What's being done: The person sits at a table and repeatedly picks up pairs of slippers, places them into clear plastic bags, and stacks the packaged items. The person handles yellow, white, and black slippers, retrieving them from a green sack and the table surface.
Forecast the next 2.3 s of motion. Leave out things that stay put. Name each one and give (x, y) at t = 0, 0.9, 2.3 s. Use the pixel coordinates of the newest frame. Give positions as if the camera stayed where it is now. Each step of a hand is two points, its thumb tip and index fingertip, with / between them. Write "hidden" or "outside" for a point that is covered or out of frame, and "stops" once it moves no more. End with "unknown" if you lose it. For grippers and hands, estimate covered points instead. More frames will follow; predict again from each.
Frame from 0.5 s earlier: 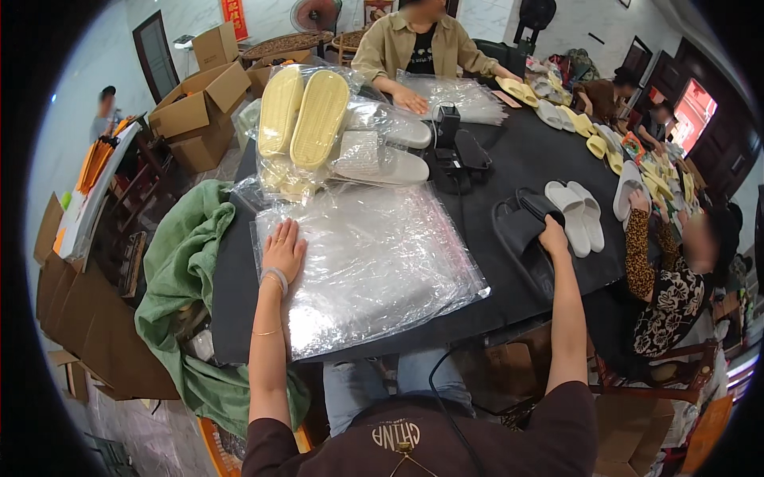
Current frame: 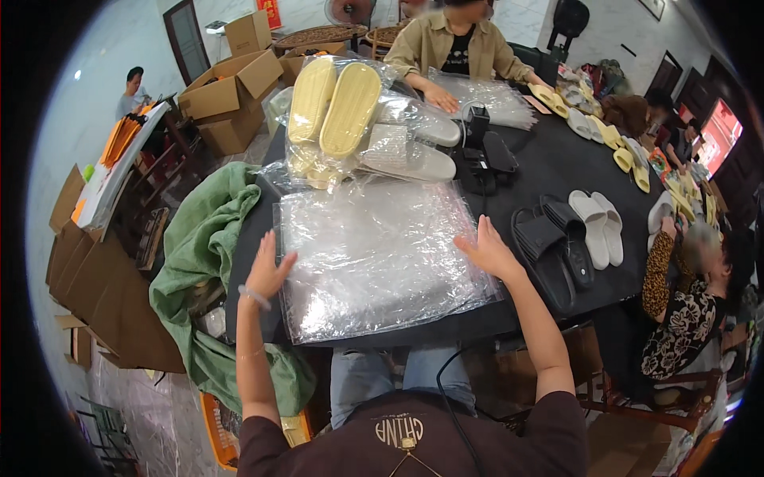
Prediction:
left hand: (296, 255)/(272, 230) (313, 269)/(283, 245) (312, 253)/(304, 244)
right hand: (456, 241)/(484, 219) (433, 235)/(461, 204) (431, 227)/(456, 200)

